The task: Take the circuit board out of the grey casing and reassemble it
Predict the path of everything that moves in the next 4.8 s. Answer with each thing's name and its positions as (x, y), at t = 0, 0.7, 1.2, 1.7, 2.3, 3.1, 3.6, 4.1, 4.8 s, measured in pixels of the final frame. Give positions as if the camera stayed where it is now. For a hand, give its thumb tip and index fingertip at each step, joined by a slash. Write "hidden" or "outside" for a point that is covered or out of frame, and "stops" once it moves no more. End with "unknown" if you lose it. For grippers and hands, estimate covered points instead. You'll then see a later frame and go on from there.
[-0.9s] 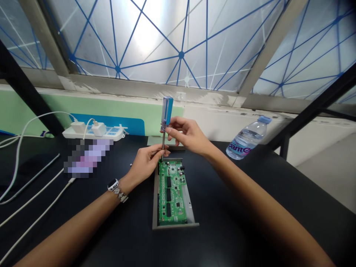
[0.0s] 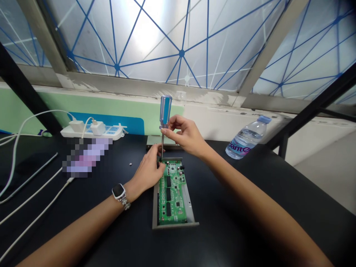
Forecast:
blue-handled screwdriver: (164, 126) (166, 126) (168, 126) (168, 127) (167, 129) (212, 152) (212, 152) (218, 141) (189, 124)
left hand: (160, 163)/(166, 148) (159, 163)/(167, 152) (159, 158)/(160, 152) (129, 164)/(128, 164) (150, 162)/(149, 164) (165, 156)/(168, 160) (166, 157)/(171, 160) (168, 157)/(171, 163) (159, 168)/(169, 164)
right hand: (162, 132)/(168, 129) (163, 131)/(171, 130) (164, 130)/(173, 127) (162, 133)/(171, 128) (161, 134)/(165, 131) (209, 148)/(214, 150) (210, 149)/(215, 150) (210, 140)/(215, 140) (181, 127)/(185, 126)

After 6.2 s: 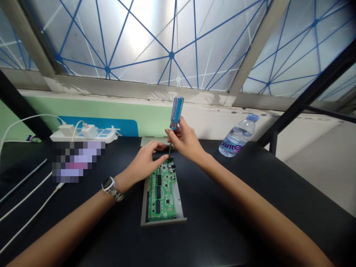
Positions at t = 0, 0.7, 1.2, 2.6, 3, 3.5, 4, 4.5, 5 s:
left hand: (168, 155)/(167, 150) (173, 149)/(175, 150) (174, 149)/(175, 150) (177, 148)/(174, 148) (175, 149)/(169, 150) (173, 150)/(175, 151) (173, 149)/(177, 149) (173, 149)/(177, 150) (176, 150)/(178, 148)
right hand: (167, 131)/(171, 128) (166, 136)/(170, 135) (169, 138)/(165, 138) (169, 138)/(169, 137) (166, 137)/(175, 137) (170, 139)/(165, 136) (168, 137)/(170, 137) (175, 131)/(171, 128) (174, 131)/(180, 128)

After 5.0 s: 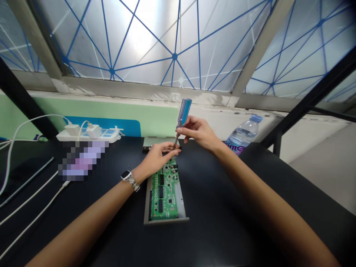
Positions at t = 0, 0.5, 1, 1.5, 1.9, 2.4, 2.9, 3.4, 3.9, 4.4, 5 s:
blue-handled screwdriver: (180, 127) (179, 127) (179, 127) (179, 126) (194, 148) (196, 181) (197, 186) stops
grey casing base tray: (165, 191) (165, 191) (165, 191) (165, 191) (166, 190) (166, 190) (165, 190) (161, 181) (156, 175) (160, 166) (161, 169)
green circuit board: (165, 191) (165, 191) (165, 191) (165, 191) (164, 189) (165, 188) (163, 188) (160, 179) (156, 174) (160, 164) hidden
grey casing cover: (161, 142) (161, 142) (161, 142) (161, 142) (161, 142) (161, 142) (161, 145) (162, 129) (191, 138) (180, 158) (173, 165)
left hand: (178, 150)/(181, 148) (175, 150)/(174, 157) (174, 151)/(174, 155) (163, 159)/(157, 152) (155, 169)/(149, 159) (155, 169)/(150, 159) (154, 169)/(148, 178) (151, 163)/(145, 170) (149, 157)/(144, 155) (153, 146)/(149, 145) (160, 147)/(155, 145)
right hand: (177, 131)/(183, 128) (173, 130)/(185, 130) (173, 129)/(185, 131) (173, 128)/(184, 128) (186, 135)/(197, 140) (188, 166)/(199, 170) (175, 152)/(180, 148) (170, 137)/(172, 132) (201, 133)/(193, 136) (192, 149)/(182, 152) (186, 155)/(176, 157)

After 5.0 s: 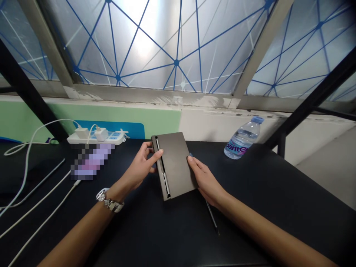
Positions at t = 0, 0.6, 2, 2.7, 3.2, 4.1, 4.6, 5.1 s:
blue-handled screwdriver: (210, 211) (210, 211) (210, 211) (197, 175) (208, 148) (216, 148) (215, 150) (219, 121)
grey casing base tray: (165, 169) (171, 156) (165, 152) stops
grey casing cover: (177, 164) (171, 155) (166, 162) (175, 161) stops
left hand: (164, 149)/(159, 147) (149, 148)/(148, 148) (158, 156)/(158, 159) (169, 159)/(167, 161) (166, 154)/(169, 158) (167, 156)/(170, 160) (168, 156)/(169, 160) (163, 151)/(164, 153)
right hand: (189, 156)/(180, 158) (183, 171)/(181, 147) (184, 165)/(170, 155) (196, 178)/(202, 181) (198, 155)/(197, 155) (200, 154)/(199, 153) (199, 154)/(197, 154) (195, 133)/(196, 134)

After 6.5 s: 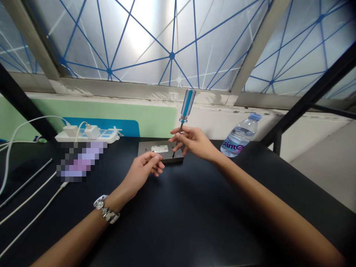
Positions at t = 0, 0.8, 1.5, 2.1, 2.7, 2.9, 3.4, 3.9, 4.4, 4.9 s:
blue-handled screwdriver: (183, 121) (169, 128) (173, 121) (178, 121) stops
left hand: (163, 156)/(162, 161) (180, 147)/(181, 150) (188, 143)/(185, 150) (180, 148)/(176, 148) (180, 148)/(180, 146) (181, 147)/(174, 147) (178, 147)/(181, 149) (180, 148)/(175, 149) (182, 150)/(178, 146) (178, 148)/(181, 150)

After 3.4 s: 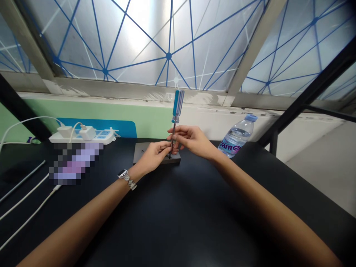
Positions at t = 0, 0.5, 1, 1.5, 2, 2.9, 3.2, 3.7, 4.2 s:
left hand: (174, 148)/(177, 150) (176, 149)/(171, 150) (178, 151)/(174, 147) (174, 149)/(177, 151) (175, 149)/(173, 150) (175, 150)/(178, 152) (176, 150)/(170, 149) (173, 150)/(176, 152) (175, 150)/(170, 151)
right hand: (171, 138)/(169, 134) (167, 138)/(172, 136) (169, 138)/(172, 138) (171, 139)/(166, 134) (167, 138)/(172, 137) (170, 138)/(167, 134) (169, 138)/(176, 137) (170, 140)/(166, 135) (166, 138)/(175, 140)

